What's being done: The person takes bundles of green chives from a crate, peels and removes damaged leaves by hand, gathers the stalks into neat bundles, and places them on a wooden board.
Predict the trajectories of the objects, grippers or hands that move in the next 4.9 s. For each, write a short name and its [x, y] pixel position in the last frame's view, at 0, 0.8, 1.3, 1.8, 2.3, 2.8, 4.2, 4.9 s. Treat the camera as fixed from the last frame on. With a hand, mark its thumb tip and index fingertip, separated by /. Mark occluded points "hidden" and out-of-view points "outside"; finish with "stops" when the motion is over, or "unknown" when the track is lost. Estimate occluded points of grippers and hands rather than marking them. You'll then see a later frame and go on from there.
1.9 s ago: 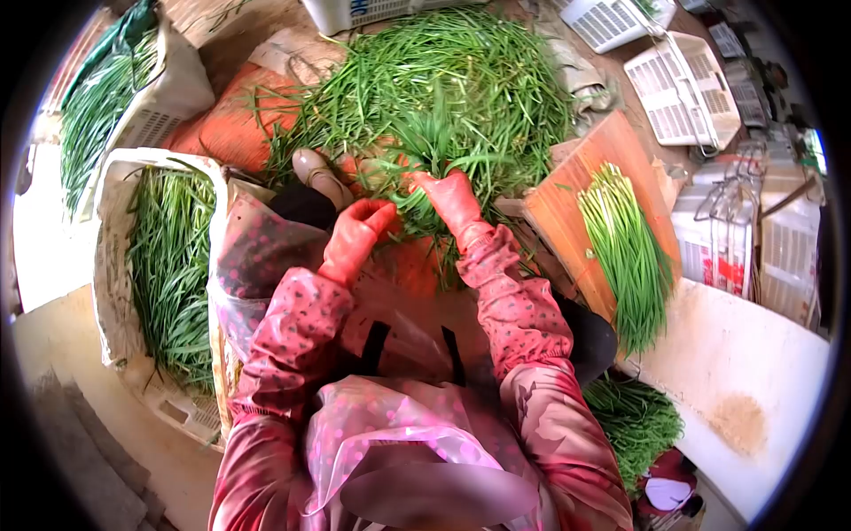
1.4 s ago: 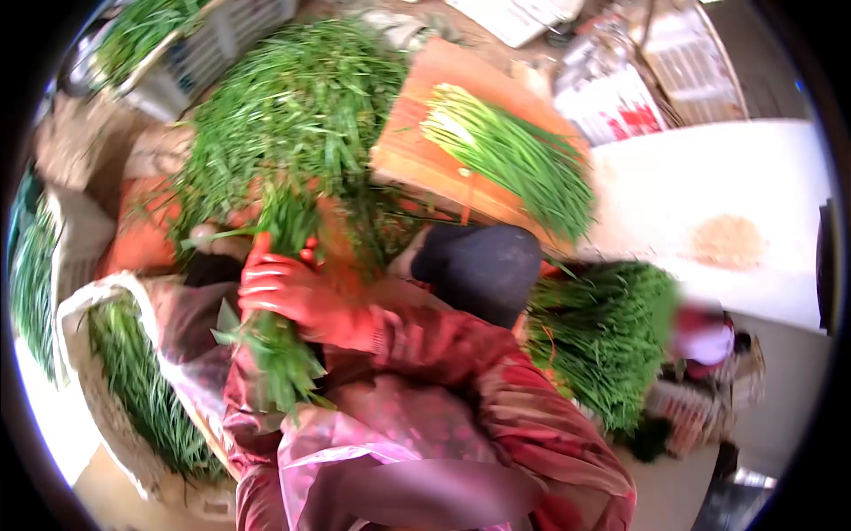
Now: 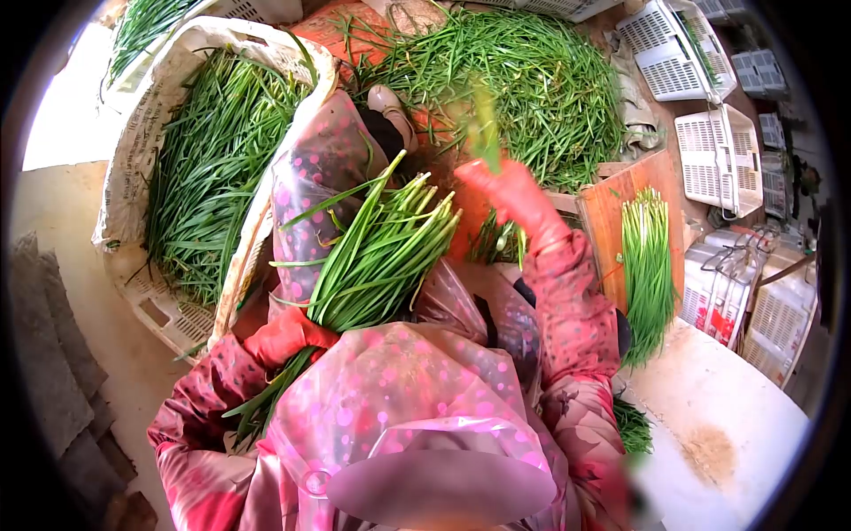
bunch of green chives: [359, 272] [378, 292] [363, 210] [348, 231] [363, 231] [371, 230] [348, 250] [356, 249]
left hand: [333, 346]/[336, 340] [348, 349]/[368, 315] [287, 249]/[332, 207] [291, 281]/[331, 238] [310, 294]/[333, 245] [309, 293]/[338, 250] [296, 310]/[320, 270] [297, 308]/[319, 268]
right hand: [471, 170]/[471, 179] [443, 214]/[450, 210] [506, 169]/[496, 166] [401, 203]/[427, 196] [436, 187]/[464, 178] [440, 161]/[459, 148] [390, 215]/[393, 233] [458, 137]/[452, 138]

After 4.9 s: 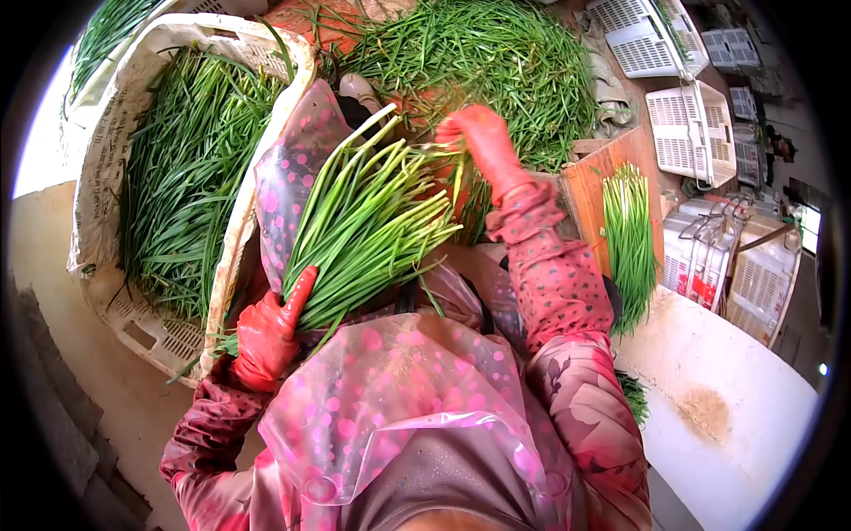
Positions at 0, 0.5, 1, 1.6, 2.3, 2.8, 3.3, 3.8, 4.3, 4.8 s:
bunch of green chives: [348, 246] [324, 220] [321, 230] [334, 231] [334, 224] [337, 226] [407, 187] [413, 274] [452, 268] [449, 289]
left hand: [292, 314]/[313, 270] [271, 296]/[272, 245] [295, 316]/[275, 258] [299, 316]/[275, 256] [276, 312]/[280, 254] [257, 301]/[288, 241] [381, 268]/[380, 259] [373, 349]/[374, 311] [447, 298]/[453, 244] [423, 335]/[430, 313]
right hand: [444, 123]/[437, 124] [473, 159]/[463, 164] [378, 209]/[390, 225] [400, 244]/[399, 246] [450, 181]/[451, 187] [401, 158]/[396, 145] [450, 233]/[439, 249] [468, 166]/[419, 161] [479, 173]/[429, 171] [529, 231]/[471, 200]

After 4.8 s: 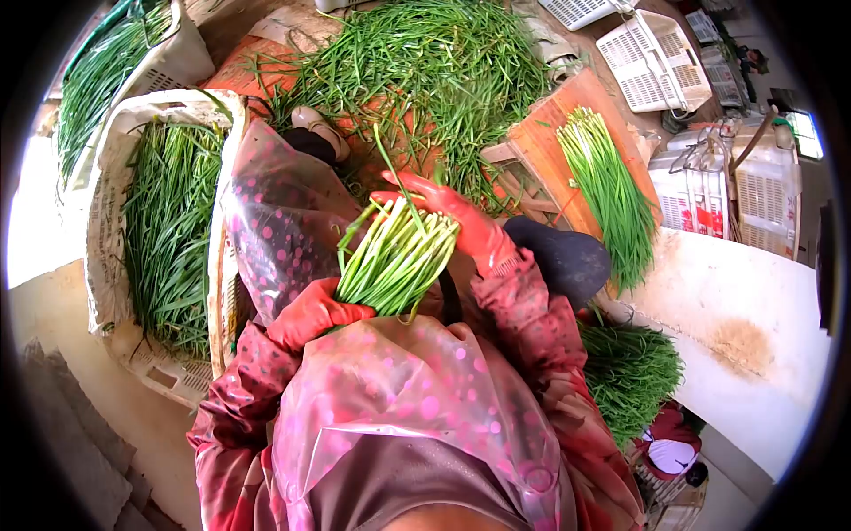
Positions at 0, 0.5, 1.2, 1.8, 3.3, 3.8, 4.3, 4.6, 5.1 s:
bunch of green chives: [390, 268] [364, 270] [331, 271] [326, 269] [330, 265] [333, 259] [341, 272] [402, 76] [385, 157]
left hand: [371, 315]/[381, 295] [355, 316]/[367, 296] [326, 300]/[337, 280] [317, 305]/[331, 284] [331, 301]/[333, 281] [322, 296]/[334, 274] [339, 291]/[358, 278] [194, 190]/[191, 140] [345, 152]/[422, 176]
right hand: [444, 191]/[393, 181] [438, 110]/[421, 121] [420, 201]/[428, 220] [373, 228]/[365, 255] [370, 220]/[375, 235] [391, 223]/[380, 206] [354, 162]/[338, 168] outside [362, 233]/[342, 228]

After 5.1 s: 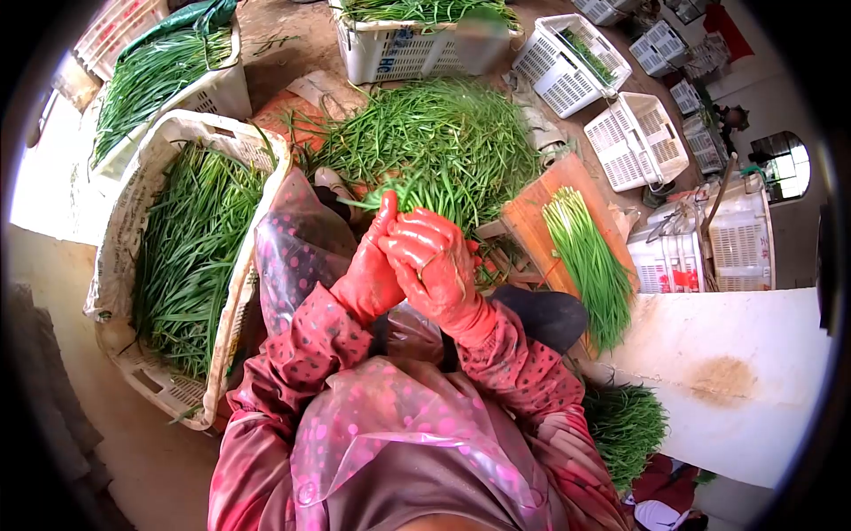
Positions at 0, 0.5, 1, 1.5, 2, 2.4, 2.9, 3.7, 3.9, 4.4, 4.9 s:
bunch of green chives: [419, 202] [387, 195] [337, 244] [335, 251] [334, 241] [320, 171] [307, 221] [313, 238] [315, 234] [312, 231] [308, 234]
left hand: [386, 197]/[440, 221] [400, 271]/[411, 266] [343, 310]/[355, 301] [336, 323]/[347, 318] [337, 315]/[345, 309] [291, 271]/[292, 242] [253, 300]/[254, 250] [254, 310]/[262, 264] stops
right hand: [397, 252]/[390, 239] [434, 286]/[427, 277] [372, 286]/[360, 272] [379, 224]/[375, 216] [361, 230]/[362, 241] [439, 182]/[428, 184] [487, 252]/[476, 250] [442, 213]/[430, 220] [421, 217]/[421, 208] [401, 220]/[397, 224] [370, 234]/[359, 224]

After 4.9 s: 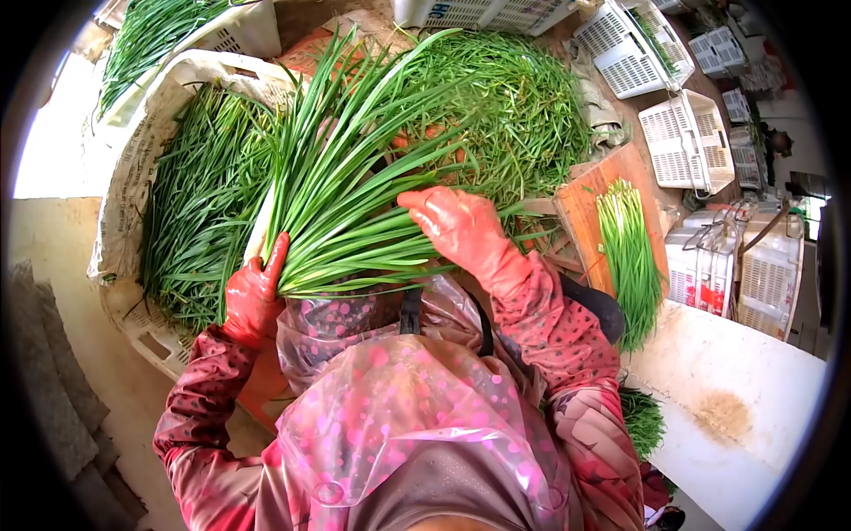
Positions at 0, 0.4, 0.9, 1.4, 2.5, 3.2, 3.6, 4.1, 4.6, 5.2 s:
bunch of green chives: [340, 199] [337, 201] [340, 198] [334, 198] [360, 215] stops
left hand: [276, 285]/[284, 234] [282, 293]/[278, 241] [274, 291]/[281, 240] [263, 296]/[284, 245] [280, 289]/[309, 249] [283, 284]/[312, 246] [282, 282]/[302, 240] stops
right hand: [420, 215]/[409, 202] [430, 222]/[423, 204] [416, 187]/[419, 180] [422, 191]/[414, 202] [507, 215]/[499, 221] [410, 117]/[408, 126] [474, 102]/[468, 92] [377, 132]/[387, 130] [357, 45]/[382, 63] [342, 68]/[335, 91]

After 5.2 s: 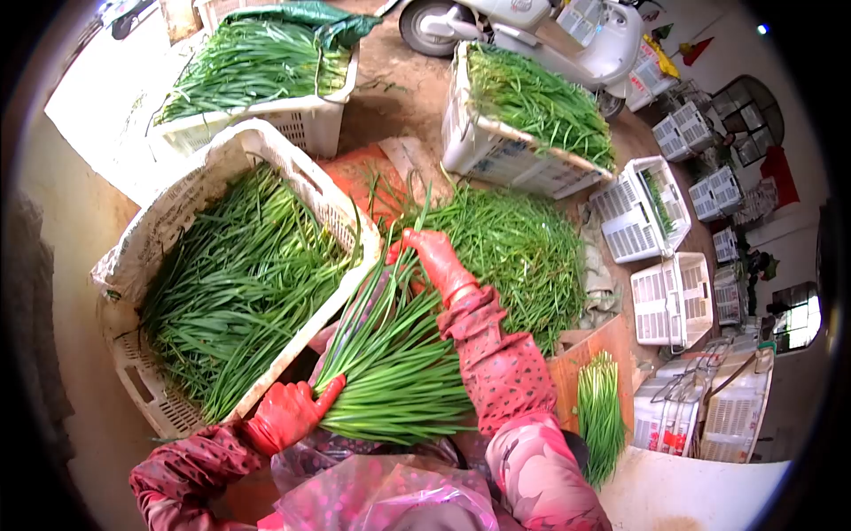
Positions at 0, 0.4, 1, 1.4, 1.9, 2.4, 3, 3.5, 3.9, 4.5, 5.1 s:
bunch of green chives: [388, 369] [394, 365] [389, 364] [385, 367] [372, 360] [361, 352] [367, 349] [343, 364] [354, 367] [347, 368] [355, 362]
left hand: [309, 403]/[339, 379] [312, 404]/[341, 379] [308, 396]/[342, 372] [292, 408]/[319, 376] [299, 427]/[295, 384] [298, 416]/[295, 383] [292, 423]/[286, 376] [265, 423]/[274, 386] stops
right hand: [407, 231]/[395, 249] [453, 216]/[437, 236] [423, 229]/[409, 239] [537, 235]/[522, 243] [529, 331]/[524, 324] [397, 392]/[411, 378] [439, 422]/[430, 403] [435, 409]/[429, 394] [479, 331]/[475, 320] [406, 312]/[407, 301] [510, 298]/[498, 295]

